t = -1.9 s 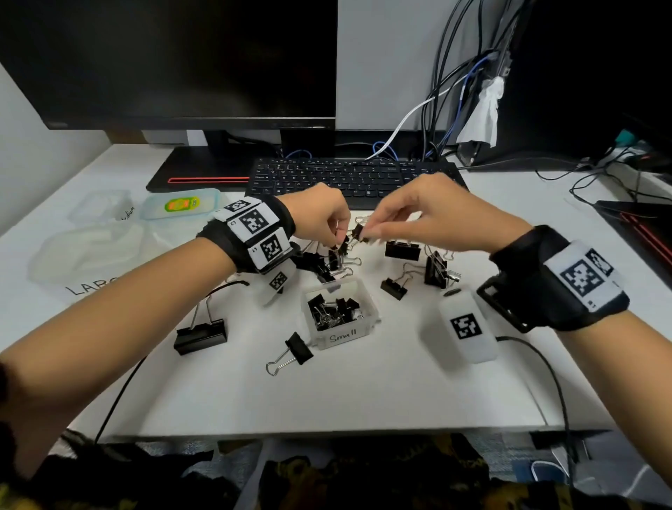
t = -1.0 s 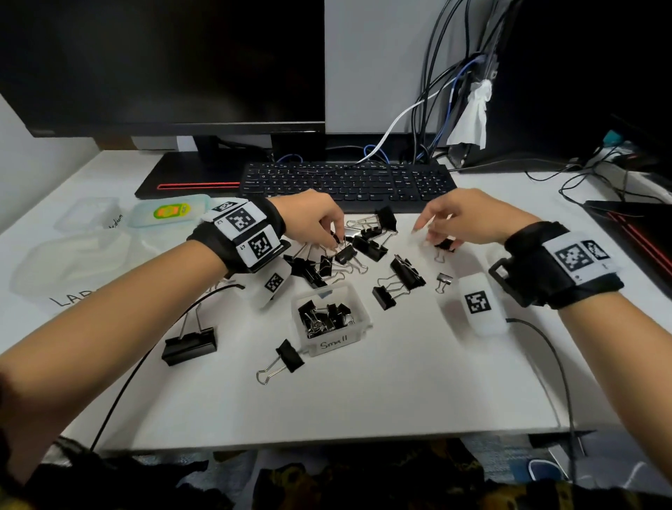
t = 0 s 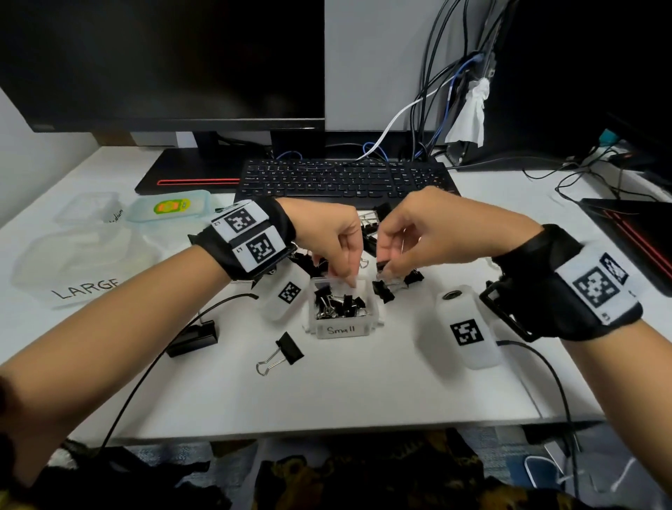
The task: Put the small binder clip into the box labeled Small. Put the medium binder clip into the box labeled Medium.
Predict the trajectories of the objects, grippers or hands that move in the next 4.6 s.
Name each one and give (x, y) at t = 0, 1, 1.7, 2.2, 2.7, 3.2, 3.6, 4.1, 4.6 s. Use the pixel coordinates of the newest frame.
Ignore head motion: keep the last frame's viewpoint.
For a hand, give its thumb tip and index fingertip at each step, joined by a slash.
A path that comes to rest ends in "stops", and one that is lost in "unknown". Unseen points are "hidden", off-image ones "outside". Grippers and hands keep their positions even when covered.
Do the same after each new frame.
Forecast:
clear box labeled Small: (342, 309) (346, 302) (326, 291) (302, 289) (296, 288) (295, 286) (323, 293) (348, 298) (453, 181)
left hand: (349, 279)/(353, 279) (264, 227)/(260, 208) (185, 201)/(180, 192) (141, 260)/(149, 225) (69, 242)/(81, 238) (129, 193)/(136, 195) (257, 214)/(261, 213) (333, 220)/(333, 204) (337, 238)/(330, 226)
right hand: (380, 275)/(383, 266) (349, 323)/(344, 280) (334, 317)/(329, 273) (315, 316)/(303, 271) (312, 315)/(307, 276) (312, 315)/(300, 272) (340, 317)/(314, 267) (358, 316)/(342, 280) (458, 205)/(451, 165)

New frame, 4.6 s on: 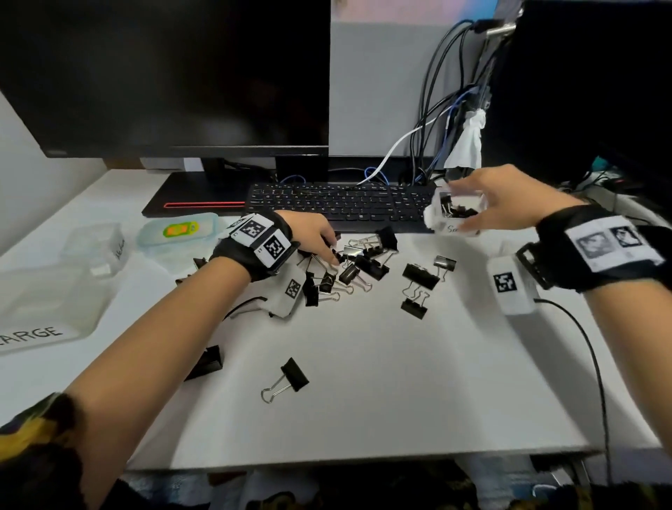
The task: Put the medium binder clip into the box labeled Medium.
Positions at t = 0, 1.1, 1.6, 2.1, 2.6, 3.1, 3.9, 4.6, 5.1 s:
clear box labeled Small: (455, 210) (441, 241) stops
clear box labeled Medium: hidden hidden (414, 261) (379, 311) (338, 332) (337, 322) (337, 322) (337, 322) (339, 317)
medium black binder clip: hidden hidden hidden hidden hidden (335, 247) (325, 262) (326, 311) (326, 314)
medium black binder clip: hidden hidden hidden hidden (352, 280) (355, 274) (367, 287) stops
left hand: (341, 261)/(334, 249) (342, 268)/(336, 250) (337, 271)/(336, 250) (332, 256)/(331, 238) (326, 265)/(323, 252) (332, 273)/(325, 260) (327, 278)/(327, 256) (335, 329)/(331, 303) (338, 308)/(324, 305)
right hand: (459, 230)/(451, 192) (493, 281)/(486, 236) (437, 300)/(392, 237) (336, 286)/(400, 294) (328, 306)/(386, 330) (366, 273)/(359, 265) (368, 271)/(363, 273) (360, 281)/(362, 279) (367, 284)/(364, 279)

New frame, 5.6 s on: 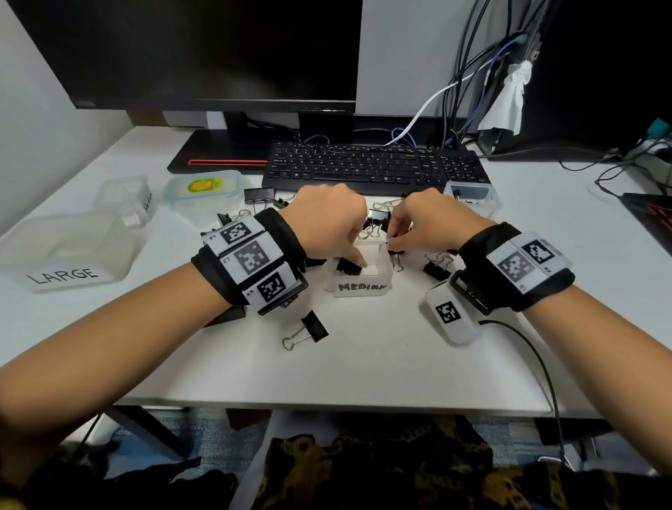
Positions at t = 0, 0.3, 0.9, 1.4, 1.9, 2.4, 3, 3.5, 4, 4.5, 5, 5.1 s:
clear box labeled Medium: (360, 271) (354, 270) (350, 277) (356, 276) (364, 273) (372, 276) (373, 279) (372, 280) (366, 275) stops
medium black binder clip: (349, 267) (350, 264) (347, 268) (369, 278) (370, 270) (351, 273) stops
medium black binder clip: (396, 252) (396, 250) (400, 241) (408, 231) (410, 229) (404, 209) (384, 261) (380, 279) (380, 271) (380, 276) stops
left hand: (367, 261)/(347, 244) (341, 265)/(352, 238) (346, 249)/(353, 234) (372, 277)/(369, 244) (379, 262)/(355, 255) (361, 253)/(335, 261) (367, 252)/(345, 264) (371, 251)/(349, 267) (367, 242)/(374, 243) (355, 257)/(370, 248) (365, 275)/(323, 277) (367, 280)/(322, 280)
right hand: (389, 244)/(391, 239) (393, 255)/(392, 241) (402, 248)/(406, 239) (407, 241)/(396, 229) (402, 239)/(401, 237) (401, 215)/(394, 205) (385, 269)/(382, 249) (381, 264)/(373, 259) (391, 239)/(398, 232) (380, 286)/(371, 263) (377, 310)/(374, 276) (376, 309)/(375, 276)

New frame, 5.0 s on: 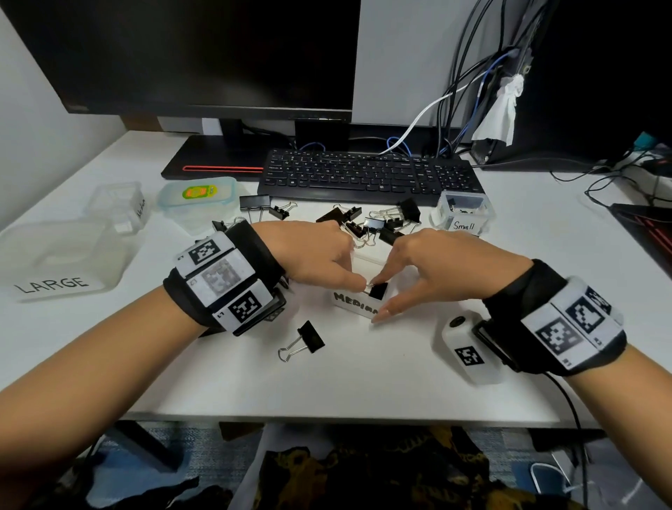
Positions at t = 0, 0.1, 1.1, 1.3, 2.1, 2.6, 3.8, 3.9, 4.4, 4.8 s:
medium black binder clip: (374, 224) (374, 224) (374, 224) (374, 224) (368, 228) (387, 210) (351, 266) (354, 269) stops
medium black binder clip: hidden hidden hidden hidden hidden (364, 228) hidden hidden (361, 213) (377, 214)
left hand: (362, 285)/(319, 286) (365, 291)/(318, 289) (353, 316)/(360, 276) (361, 250)/(360, 227) (360, 232)/(351, 218) (367, 237)/(371, 218) (350, 235)/(355, 225) (352, 235)/(356, 225) (365, 223)/(358, 207) (379, 228)/(368, 183)
right hand: (374, 321)/(371, 286) (373, 319)/(372, 286) (373, 309)/(368, 279) (387, 231)/(397, 222) (374, 230)/(371, 220) (387, 218)/(391, 208) (346, 268)/(349, 254) (347, 264)/(352, 249) (354, 240)/(384, 228) (394, 193)/(395, 194)

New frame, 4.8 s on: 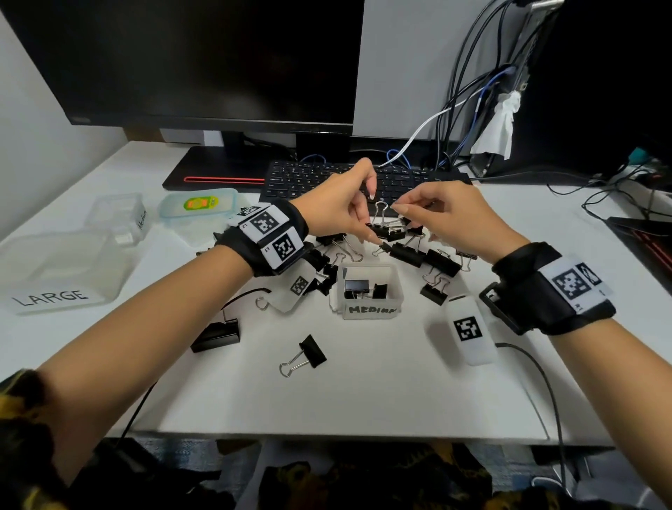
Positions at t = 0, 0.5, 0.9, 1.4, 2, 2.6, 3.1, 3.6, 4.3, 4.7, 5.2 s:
medium black binder clip: (378, 227) (350, 234) (354, 283) (358, 284) stops
medium black binder clip: (396, 234) (380, 242) (379, 284) (382, 287) stops
small black binder clip: hidden (396, 235) (396, 235) (396, 235) (396, 235) (396, 235) (392, 234) (388, 235) (387, 242) (459, 213) hidden
left hand: (380, 242)/(370, 197) (375, 264)/(361, 229) (363, 316)/(352, 277) (366, 313)/(350, 277) (366, 313)/(354, 280) (384, 240)/(360, 246) (364, 213)/(362, 211) (358, 238)/(363, 223) (351, 231)/(364, 223) stops
right hand: (396, 207)/(397, 208) (383, 217)/(391, 221) (377, 261)/(380, 256) (368, 279)/(382, 268) (369, 275)/(382, 245) (433, 221)/(421, 227) (406, 235)/(390, 231) (396, 244)/(387, 238) (387, 252)/(387, 247) (462, 208)/(455, 211) (415, 223)/(409, 221)

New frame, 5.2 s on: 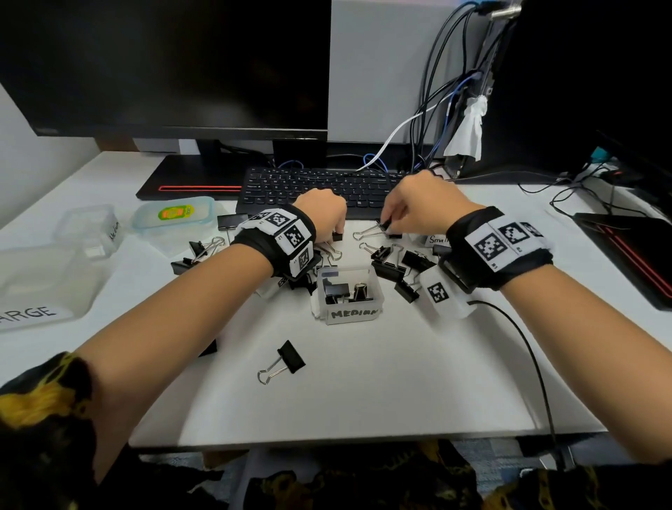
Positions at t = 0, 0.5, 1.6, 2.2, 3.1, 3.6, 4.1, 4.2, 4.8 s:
medium black binder clip: (380, 253) (380, 254) (380, 260) (370, 253) (360, 287) (362, 289) (362, 289) (362, 289) hidden
medium black binder clip: (336, 237) (335, 240) (336, 234) (307, 251) (309, 251) (316, 253) (342, 270) (346, 273) (347, 290)
left hand: (330, 234)/(340, 229) (331, 240)/(335, 231) (340, 233)/(347, 227) (308, 246)/(317, 237) (312, 247)/(319, 241) (318, 253)/(313, 232) (345, 289)/(338, 237) (344, 312)/(343, 244) (346, 314)/(342, 256)
right hand: (390, 225)/(384, 223) (383, 257)/(380, 248) (383, 260)/(379, 251) (377, 265)/(366, 243) (369, 283)/(360, 270) (336, 268)/(334, 256) (360, 264)/(362, 264) (362, 264)/(367, 268) (349, 280)/(363, 283)

